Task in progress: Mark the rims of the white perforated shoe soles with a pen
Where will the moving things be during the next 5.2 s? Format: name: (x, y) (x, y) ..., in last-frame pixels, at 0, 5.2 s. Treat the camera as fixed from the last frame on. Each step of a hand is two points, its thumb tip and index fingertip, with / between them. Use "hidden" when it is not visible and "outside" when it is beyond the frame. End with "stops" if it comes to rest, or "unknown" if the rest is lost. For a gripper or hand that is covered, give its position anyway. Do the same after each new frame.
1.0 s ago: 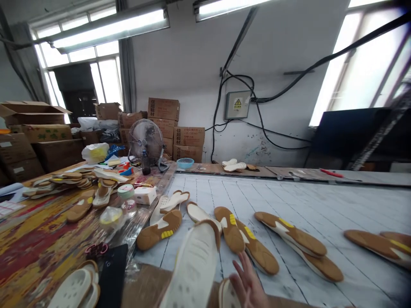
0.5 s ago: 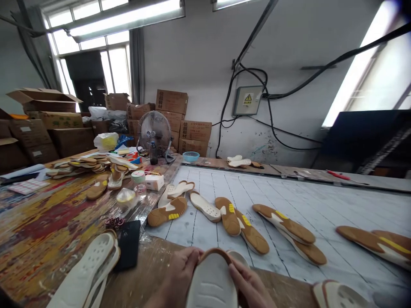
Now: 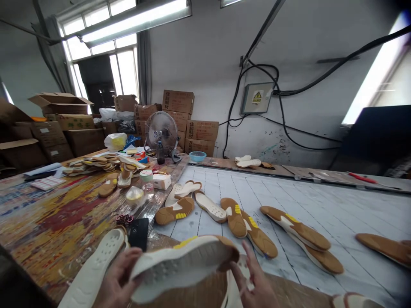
stack of white and brown shoe soles: (236, 287) (200, 285)
right hand: (233, 261)/(237, 244) (241, 274)/(232, 269)

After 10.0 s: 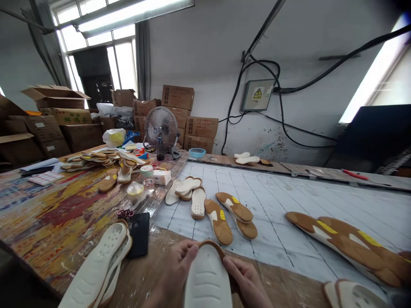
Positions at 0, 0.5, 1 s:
white and brown shoe sole: (208, 279) (196, 288) (205, 267)
left hand: (198, 241)/(204, 245) (178, 285)/(195, 263) (193, 273)/(189, 238)
right hand: (221, 255)/(217, 270) (219, 284)/(214, 255) (226, 285)/(208, 250)

